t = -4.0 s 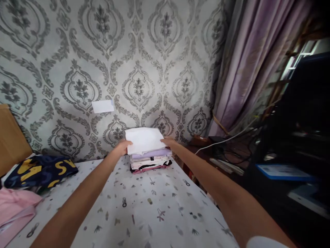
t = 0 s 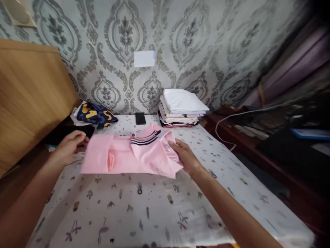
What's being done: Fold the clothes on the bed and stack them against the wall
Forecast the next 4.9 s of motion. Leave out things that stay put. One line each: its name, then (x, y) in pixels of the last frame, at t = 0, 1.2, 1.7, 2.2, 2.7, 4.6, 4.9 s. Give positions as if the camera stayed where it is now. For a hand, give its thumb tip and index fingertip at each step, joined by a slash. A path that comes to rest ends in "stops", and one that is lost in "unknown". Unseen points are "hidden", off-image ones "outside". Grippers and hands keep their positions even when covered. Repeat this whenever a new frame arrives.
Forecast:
pink polo shirt: (133, 154) (157, 183) (155, 171) (151, 164) (154, 165) (152, 171) (149, 171)
left hand: (89, 134)/(87, 135) (130, 164)/(137, 158) (121, 140)/(120, 140) (118, 139)/(119, 137) (146, 156)/(148, 150) unknown
right hand: (166, 143)/(165, 142) (189, 164)/(181, 158) (175, 131)/(178, 130) (172, 125)/(174, 125) (171, 147)/(168, 147) (205, 182)/(196, 183) (196, 185)/(189, 178)

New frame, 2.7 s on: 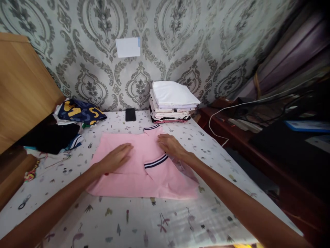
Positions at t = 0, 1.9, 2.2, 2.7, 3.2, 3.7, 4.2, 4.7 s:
pink polo shirt: (139, 164) (133, 171) (130, 171) (131, 173) (134, 181) (137, 175) (142, 171) (136, 173)
right hand: (158, 144)/(155, 144) (188, 182)/(179, 182) (178, 184)/(173, 177) (185, 201)/(178, 191) (189, 167)/(184, 159) (186, 153)/(181, 149) (195, 155)/(190, 152) (166, 131)/(167, 130)

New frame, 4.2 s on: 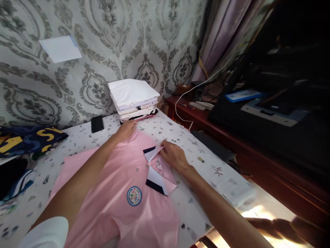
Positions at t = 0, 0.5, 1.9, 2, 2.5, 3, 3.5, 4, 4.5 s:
pink polo shirt: (116, 187) (112, 192) (110, 188) (110, 188) (109, 187) (110, 187) (94, 190) (92, 193) (97, 194)
left hand: (135, 127)/(137, 126) (85, 152)/(86, 150) (57, 188)/(54, 193) (53, 188)/(50, 194) (50, 190)/(50, 190) (48, 193)/(50, 187) outside (31, 235)/(38, 236) (30, 220)/(33, 222)
right hand: (164, 150)/(160, 147) (134, 133)/(137, 131) (75, 152)/(75, 153) (75, 150)/(75, 152) (72, 149)/(72, 148) (60, 167)/(61, 164) (62, 205)/(57, 207) (50, 231)/(52, 225) outside

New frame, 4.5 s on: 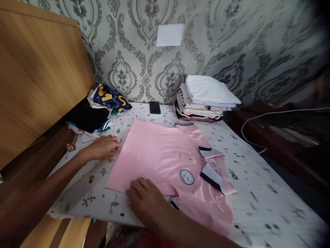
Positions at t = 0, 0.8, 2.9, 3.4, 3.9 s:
pink polo shirt: (165, 158) (164, 161) (170, 159) (166, 156) (171, 156)
left hand: (118, 149)/(118, 151) (128, 136)/(130, 130) (119, 155)/(113, 160) unknown
right hand: (130, 202)/(129, 198) (169, 191)/(162, 178) (221, 185)/(224, 195) (232, 200)/(232, 203) (234, 201)/(232, 205)

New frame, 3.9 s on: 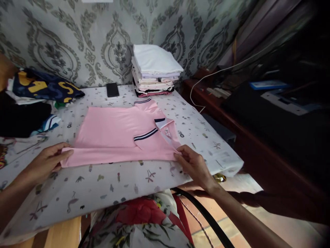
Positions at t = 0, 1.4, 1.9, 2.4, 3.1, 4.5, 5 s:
pink polo shirt: (124, 134) (125, 135) (126, 139) (124, 138) (122, 141) (127, 140) (126, 139)
left hand: (76, 149)/(74, 152) (87, 144)/(90, 132) (102, 108)/(102, 106) (91, 113)/(92, 114) (89, 120)/(92, 121) (86, 119)/(89, 122) (87, 125)/(89, 126)
right hand: (174, 154)/(176, 156) (145, 158)/(137, 143) (145, 93)/(147, 94) (155, 100)/(156, 103) (156, 126)/(155, 127) (132, 118)/(132, 120) (141, 130)/(143, 128)

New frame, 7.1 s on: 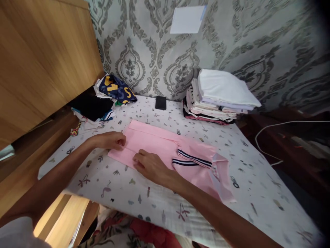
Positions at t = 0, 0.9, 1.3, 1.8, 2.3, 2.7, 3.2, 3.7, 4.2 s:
pink polo shirt: (168, 155) (163, 156) (167, 153) (166, 155) (167, 156) (173, 158) (184, 165) (188, 166) (187, 165)
left hand: (121, 148)/(122, 147) (130, 127)/(132, 129) (130, 120)/(130, 119) (130, 123)/(130, 121) (132, 124)/(132, 122) (147, 119)/(148, 116) (181, 136)/(180, 134) (185, 133)/(181, 132) (171, 182)/(180, 164)
right hand: (135, 162)/(135, 163) (176, 139)/(170, 138) (136, 147)/(137, 145) (116, 151)/(115, 149) (127, 151)/(124, 150) (134, 154)/(136, 150) (175, 176)/(173, 171) (179, 182)/(176, 175) (182, 146)/(178, 136)

